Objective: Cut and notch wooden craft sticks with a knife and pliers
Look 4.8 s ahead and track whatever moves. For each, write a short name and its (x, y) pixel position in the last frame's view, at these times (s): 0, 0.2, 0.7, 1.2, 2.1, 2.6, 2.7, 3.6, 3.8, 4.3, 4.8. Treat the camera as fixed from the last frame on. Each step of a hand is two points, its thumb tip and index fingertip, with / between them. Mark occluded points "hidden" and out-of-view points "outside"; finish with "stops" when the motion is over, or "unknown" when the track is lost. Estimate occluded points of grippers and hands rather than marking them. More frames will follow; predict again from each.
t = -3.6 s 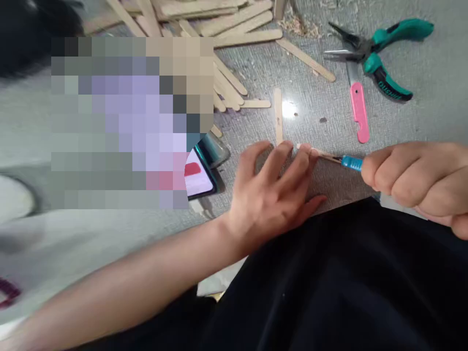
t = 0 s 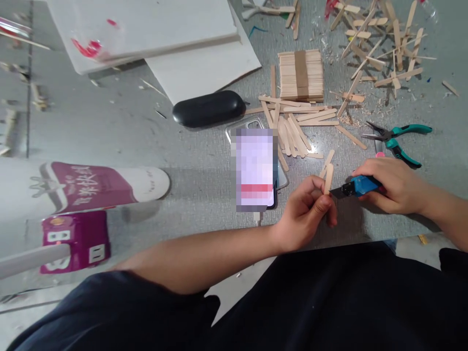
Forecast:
blue utility knife: (362, 185) (359, 188) (359, 188) (364, 193) (359, 196) (360, 187) (360, 187) (364, 189) (364, 189) (365, 195) (362, 202)
wooden craft stick: (327, 189) (327, 191) (327, 189) (331, 200) (329, 207) (328, 193) (328, 193) (330, 197) (330, 197) (333, 203) (333, 214)
left hand: (334, 195)/(324, 200) (334, 197)/(322, 201) (333, 196)/(323, 202) (343, 207)/(335, 221) (351, 217)/(333, 227) (343, 202)/(332, 211) (343, 202)/(332, 211) (340, 204)/(334, 214) (341, 205)/(335, 215) (345, 213)/(336, 228) (354, 233)/(333, 235)
right hand: (355, 197)/(354, 183) (360, 205)/(353, 184) (356, 204)/(354, 181) (361, 213)/(366, 193) (342, 213)/(366, 192) (344, 206)/(365, 185) (347, 208)/(365, 186) (354, 207)/(379, 189) (354, 208)/(378, 190) (357, 214)/(378, 193) (354, 225)/(369, 199)

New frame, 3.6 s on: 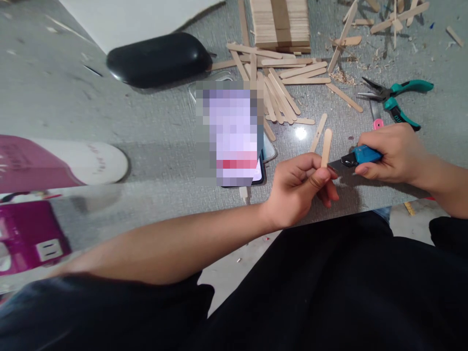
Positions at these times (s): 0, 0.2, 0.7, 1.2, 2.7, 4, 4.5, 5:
blue utility knife: (361, 156) (361, 156) (362, 161) (359, 170) (354, 168) (357, 166) (359, 167) (358, 171)
wooden craft stick: (325, 162) (325, 161) (328, 168) (330, 181) (325, 176) (326, 173) (327, 175) (327, 182)
small pink-handled knife: (378, 124) (378, 124) (378, 124) (378, 124) (373, 133) stops
left hand: (337, 166)/(330, 182) (338, 167)/(331, 183) (343, 175)/(332, 196) (353, 196)/(329, 205) (338, 179)/(328, 199) (341, 179)/(332, 195) (345, 184)/(333, 198) (345, 188)/(328, 207)
right hand: (351, 173)/(376, 157) (352, 174)/(375, 158) (355, 179)/(375, 161) (353, 190)/(365, 169) (334, 181)/(359, 169) (339, 180)/(364, 167) (342, 180)/(367, 169) (340, 186)/(366, 171)

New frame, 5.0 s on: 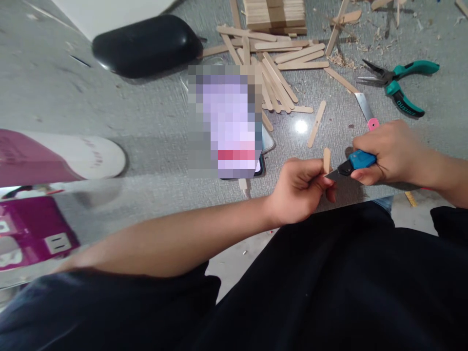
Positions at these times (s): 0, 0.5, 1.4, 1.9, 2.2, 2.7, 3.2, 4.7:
blue utility knife: (358, 161) (354, 154) (358, 146) (360, 147) (360, 154) (356, 155) (356, 147) (365, 157)
wooden craft stick: (326, 172) (323, 159) (321, 148) (324, 151) (326, 162) (323, 161) (321, 152) (331, 170)
small pink-handled knife: (372, 124) (372, 124) (372, 124) (372, 124) (372, 124) (372, 124) (368, 115) (366, 115)
left hand: (345, 176)/(328, 197) (338, 163)/(330, 184) (339, 154)/(329, 172) (339, 157)/(329, 177) (344, 170)/(326, 190) (334, 166)/(326, 189) (340, 157)/(331, 176) (345, 178)/(329, 197)
right hand: (340, 176)/(367, 161) (333, 161)/(366, 156) (339, 158)/(371, 150) (340, 162)/(371, 153) (341, 167)/(373, 156) (336, 167)/(368, 159) (333, 162)/(364, 147) (351, 174)/(381, 156)

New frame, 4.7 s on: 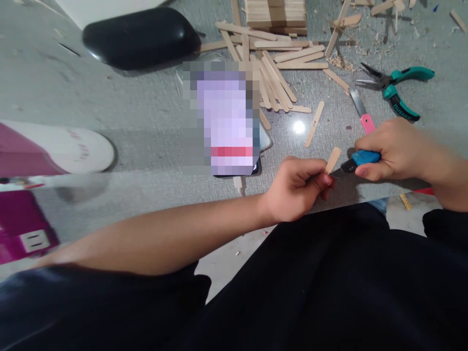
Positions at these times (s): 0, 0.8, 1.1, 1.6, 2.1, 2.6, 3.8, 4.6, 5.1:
blue utility knife: (361, 159) (355, 151) (354, 149) (366, 133) (365, 142) (364, 155) (358, 150) (358, 144) (359, 144)
wooden craft stick: (328, 171) (321, 157) (318, 151) (318, 145) (328, 145) (328, 165) (322, 154) (319, 147) (319, 147)
left hand: (341, 179)/(325, 198) (338, 159)/(327, 182) (337, 155)/(326, 175) (339, 147)/(330, 170) (344, 153)/(327, 159) (351, 169)/(323, 180) (343, 159)/(312, 170) (343, 151)/(310, 165) (340, 147)/(310, 163)
right hand: (347, 175)/(377, 159) (334, 164)/(366, 153) (330, 162)/(362, 151) (346, 153)/(368, 140) (344, 155)/(379, 149) (348, 167)/(381, 157) (340, 167)/(371, 151) (342, 160)/(367, 148) (342, 160)/(363, 151)

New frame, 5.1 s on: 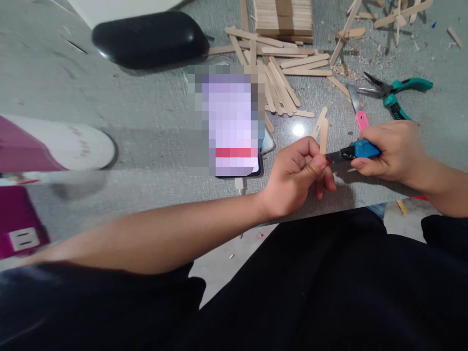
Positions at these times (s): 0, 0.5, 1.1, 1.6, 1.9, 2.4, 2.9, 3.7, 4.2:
blue utility knife: (360, 149) (360, 149) (359, 157) (360, 156) (357, 168) (357, 156) (368, 145) (358, 150) (354, 157)
wooden craft stick: (322, 151) (323, 152) (328, 159) (326, 159) (325, 177) (325, 154) (324, 147) (326, 151) (324, 161)
small pink-handled knife: (361, 118) (361, 118) (361, 118) (361, 118) (361, 118) (367, 128) (373, 118) (380, 103) (379, 103)
left hand: (344, 152)/(313, 167) (343, 153)/(313, 167) (348, 166)/(319, 174) (343, 166)/(317, 175) (350, 191)/(315, 188) (345, 160)/(320, 170) (345, 150)/(320, 161) (342, 157)/(327, 172) (345, 164)/(325, 182)
right hand: (343, 165)/(364, 156) (347, 166)/(371, 155) (342, 174)/(372, 161) (349, 173)/(369, 159) (348, 188)/(359, 168) (345, 164)/(377, 168) (355, 148)/(385, 155) (342, 161)/(375, 153) (334, 170)/(369, 158)

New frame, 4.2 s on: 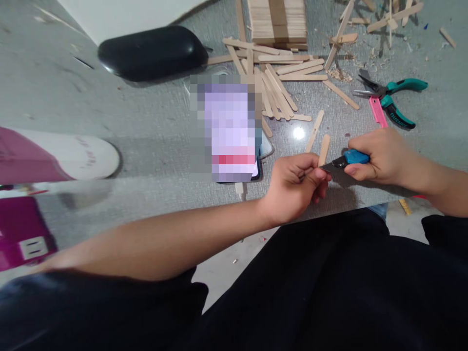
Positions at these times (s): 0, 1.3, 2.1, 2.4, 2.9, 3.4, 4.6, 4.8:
blue utility knife: (352, 158) (357, 148) (352, 153) (351, 149) (353, 146) (363, 140) (355, 147) (355, 150)
wooden craft stick: (322, 163) (321, 150) (319, 155) (317, 150) (315, 146) (315, 147) (319, 149) (319, 154)
left hand: (342, 166)/(324, 184) (342, 153)/(327, 170) (331, 166)/(322, 183) (335, 155)/(321, 173) (340, 147)/(323, 169) (337, 146)/(323, 167) (341, 152)/(327, 170) (343, 157)/(327, 176)
right hand: (332, 171)/(367, 159) (338, 161)/(375, 152) (332, 163)/(364, 157) (336, 165)/(364, 154) (339, 163)/(363, 147) (348, 158)/(370, 145) (338, 157)/(367, 153) (337, 161)/(366, 155)

